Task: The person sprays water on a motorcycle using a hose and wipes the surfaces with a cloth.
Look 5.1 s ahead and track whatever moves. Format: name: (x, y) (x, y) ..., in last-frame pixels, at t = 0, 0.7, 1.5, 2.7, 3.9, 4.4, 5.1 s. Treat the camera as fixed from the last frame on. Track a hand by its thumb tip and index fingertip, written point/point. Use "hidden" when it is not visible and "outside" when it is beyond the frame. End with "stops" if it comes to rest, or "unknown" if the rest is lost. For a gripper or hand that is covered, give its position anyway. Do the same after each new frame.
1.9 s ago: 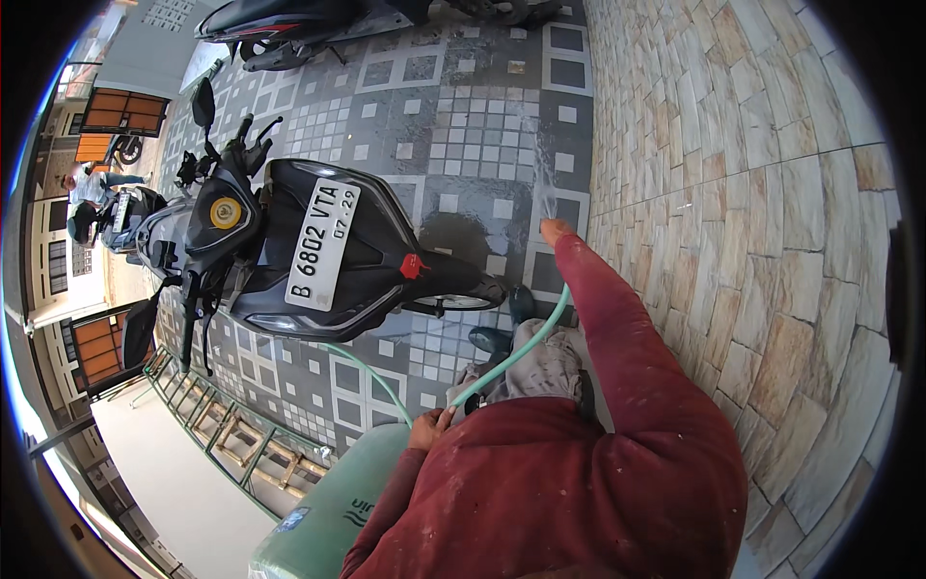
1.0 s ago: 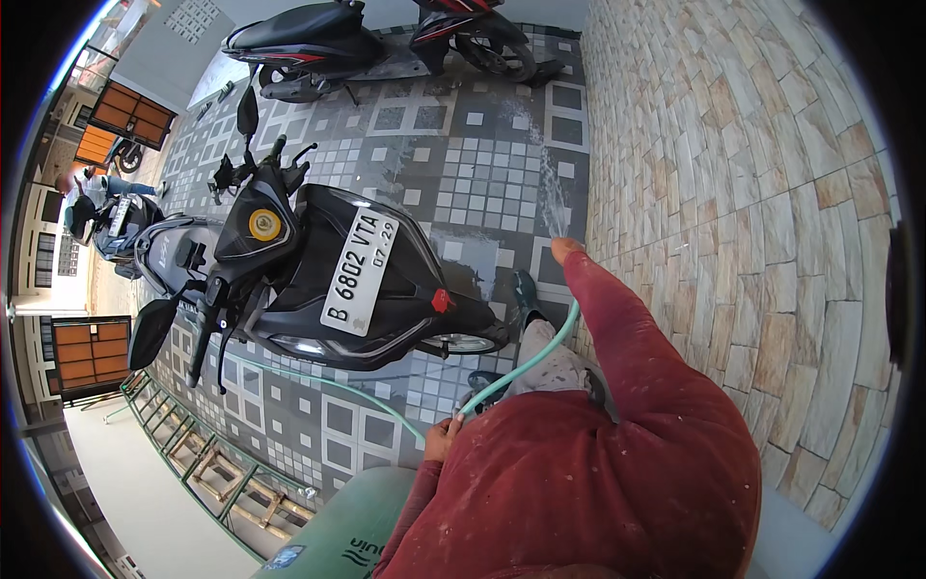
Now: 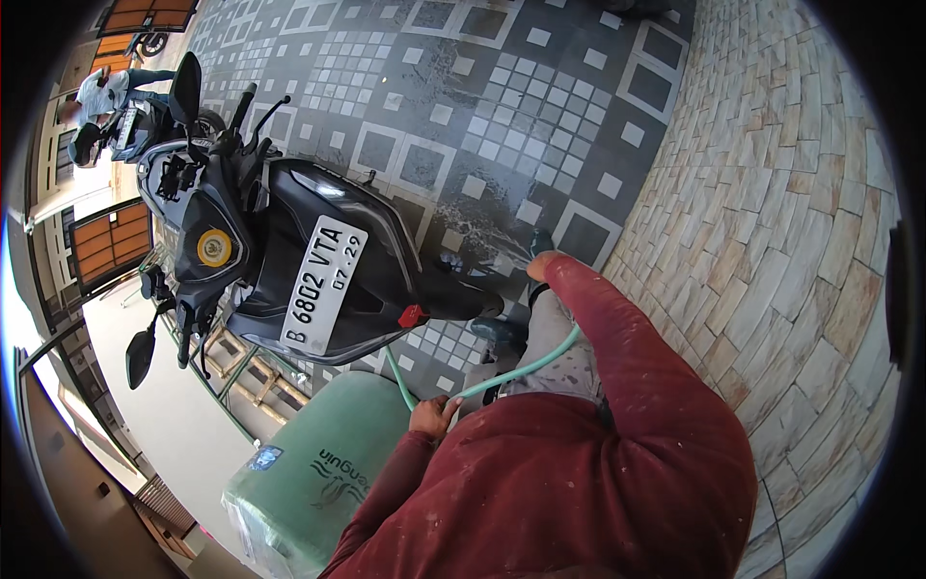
green garden hose: (527, 369) (503, 360) (509, 322) (490, 320) (489, 322) (509, 339) (449, 346)
left hand: (460, 398)/(448, 408) (436, 409)/(426, 415) (443, 383)/(439, 394) (438, 389)/(435, 401) (429, 400)/(429, 411) (436, 404)/(436, 406) (408, 401)/(412, 409)
right hand: (535, 275)/(541, 273) (521, 226)/(522, 227) (520, 182)/(526, 190) (493, 172)/(495, 179) (526, 194)/(529, 202) (514, 210)/(520, 216) (535, 239)/(530, 248)

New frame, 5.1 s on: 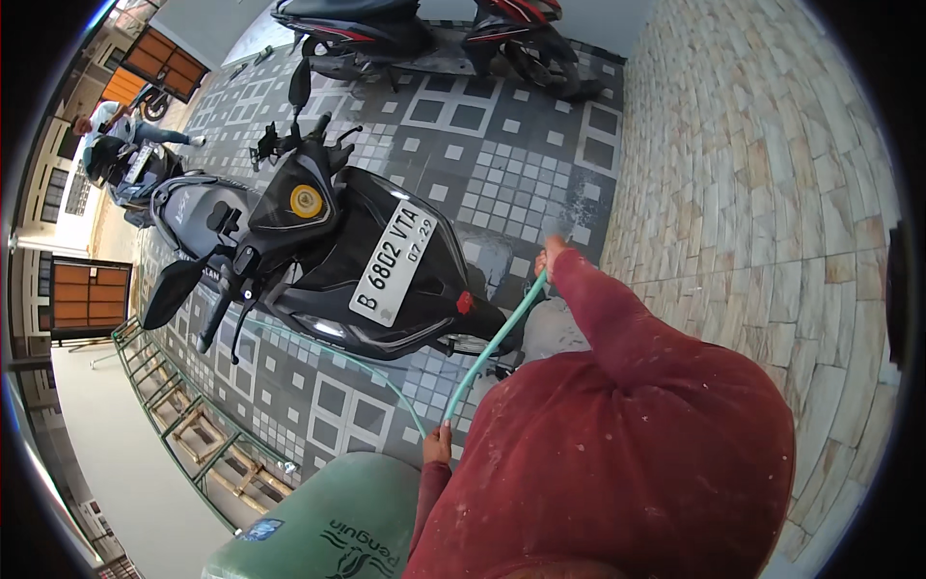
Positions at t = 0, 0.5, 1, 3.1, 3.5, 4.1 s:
green garden hose: (489, 349) (492, 352) (517, 332) (512, 349) stops
black plastic bag: (587, 88) (587, 88) hidden (581, 69) (581, 122) (579, 52)
left hand: (448, 423)/(450, 438) (484, 417)/(471, 417) (513, 357)/(497, 351) (565, 101)/(545, 95) (560, 106)/(542, 97) (565, 68)/(560, 90)
right hand: (548, 244)/(546, 249) (550, 216)/(542, 227) (562, 209)/(573, 224) (592, 87)/(587, 83) (593, 130)/(594, 134) (580, 65)/(578, 68)

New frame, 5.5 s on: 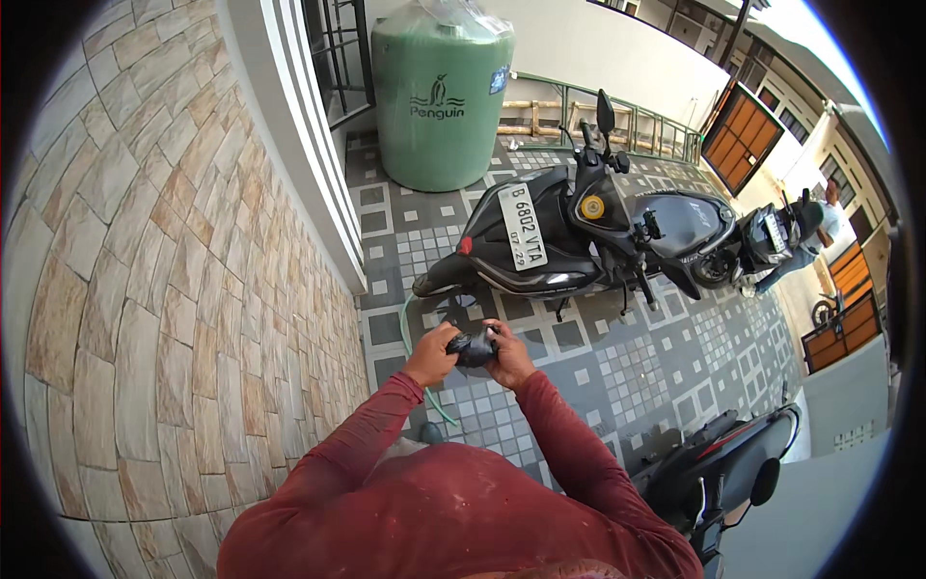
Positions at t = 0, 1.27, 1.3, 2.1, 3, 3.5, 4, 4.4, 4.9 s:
black plastic bag: (472, 347) (443, 166) (442, 165) (452, 89) outside outside outside outside hidden
left hand: (452, 350)/(457, 338) (440, 166)/(446, 164) (441, 166)/(446, 163) (449, 90)/(456, 87) outside outside outside outside (480, 99)/(486, 108)
right hand: (483, 328)/(481, 322) (468, 169)/(469, 162) (475, 165)/(478, 158) (586, 150)/(604, 152) (599, 164)/(616, 164) (602, 179)/(617, 178) (564, 154)/(582, 157) (479, 179)/(488, 192) (379, 258)/(374, 261)

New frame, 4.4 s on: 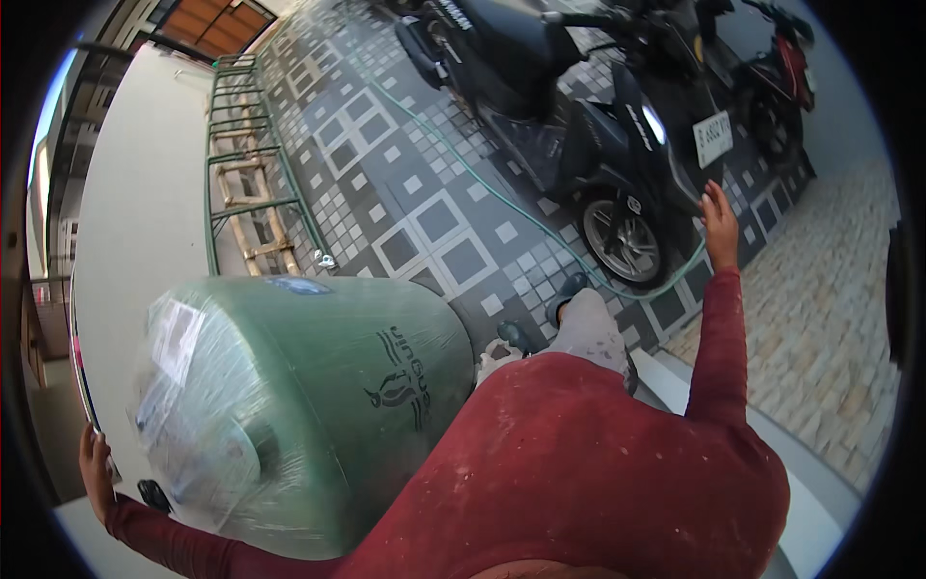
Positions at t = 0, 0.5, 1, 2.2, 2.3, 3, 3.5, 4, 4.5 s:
green garden hose: (557, 240) (557, 240) (557, 240) (557, 240) (557, 240) (683, 253) (684, 294) (732, 280) (696, 328)
left hand: (97, 439)/(92, 428) (551, 244)/(557, 226) (674, 266)/(680, 255) (682, 232)/(679, 215) (678, 232)/(676, 214) (682, 230)/(671, 222) (701, 266)/(698, 264) (731, 283)/(729, 280) (735, 278)/(731, 292)
right hand: (709, 198)/(709, 185) (651, 341)/(654, 345) (723, 348)/(719, 347) (720, 277)/(717, 276) (713, 270)/(709, 269) (684, 266)/(690, 263) (719, 274)/(712, 271) (742, 280)/(735, 276) (733, 292)/(727, 298)

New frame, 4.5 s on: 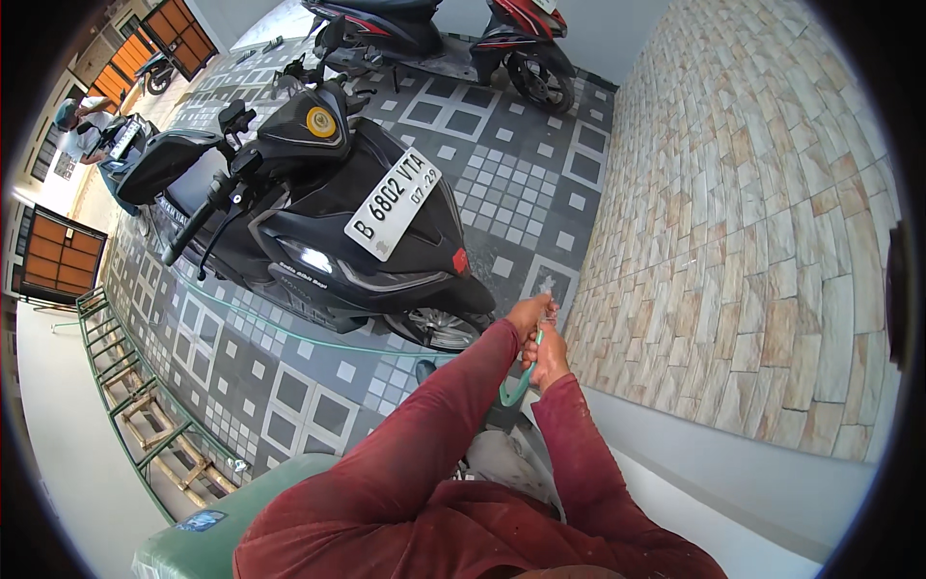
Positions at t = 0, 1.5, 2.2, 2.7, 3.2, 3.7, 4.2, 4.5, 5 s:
green garden hose: (518, 391) (409, 472) (383, 455) (384, 449) (410, 465) (407, 464) (406, 466) (405, 465) (394, 451)
left hand: (545, 296)/(551, 314) (385, 551)/(398, 554) (355, 535)/(366, 534) (355, 544)/(366, 544) (371, 559)/(384, 562) (379, 557)/(393, 560) (375, 555)/(389, 559) (377, 554)/(392, 557) (365, 534)/(379, 538)
right hand: (543, 322)/(538, 334) (343, 438)/(343, 442) (329, 408)/(328, 413) (322, 425)/(325, 428) (340, 447)/(346, 450) (336, 451)/(341, 454) (333, 448)/(339, 452) (333, 451)/(338, 452) (327, 454)/(330, 456)

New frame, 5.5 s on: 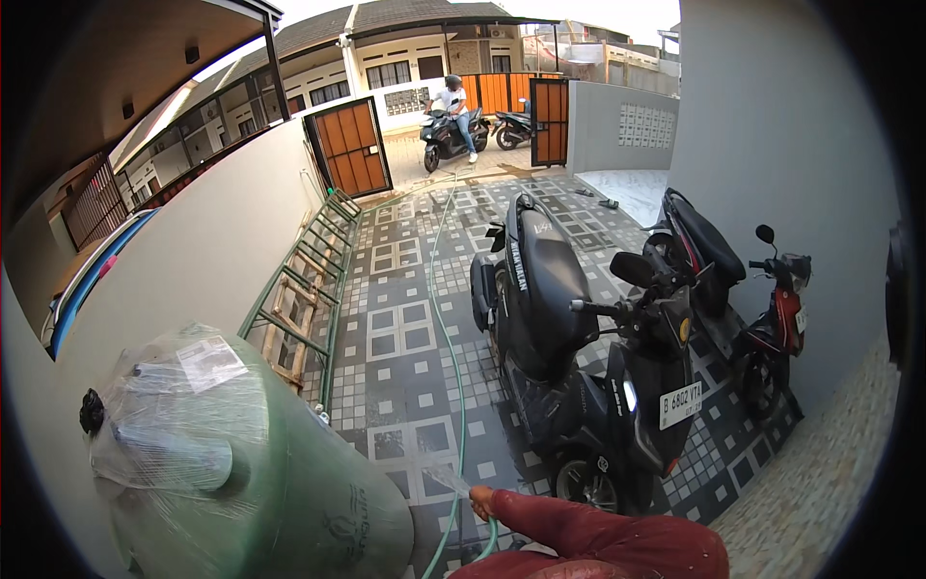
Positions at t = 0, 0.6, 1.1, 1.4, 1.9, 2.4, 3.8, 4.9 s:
green garden hose: (489, 546) (490, 555) (491, 560) (492, 562) (465, 508) (430, 437) (370, 389) (334, 377)
left hand: (440, 568)/(436, 578) outside outside outside (428, 523)/(424, 537) (388, 437)/(385, 450) (343, 393)/(347, 408) (319, 371)/(325, 385)
right hand: (471, 497)/(475, 499) (471, 503)/(476, 505) (468, 502)/(475, 506) (462, 508)/(470, 511) (428, 469)/(437, 468) (408, 409)/(415, 408) (343, 390)/(347, 387) (309, 373)/(316, 375)

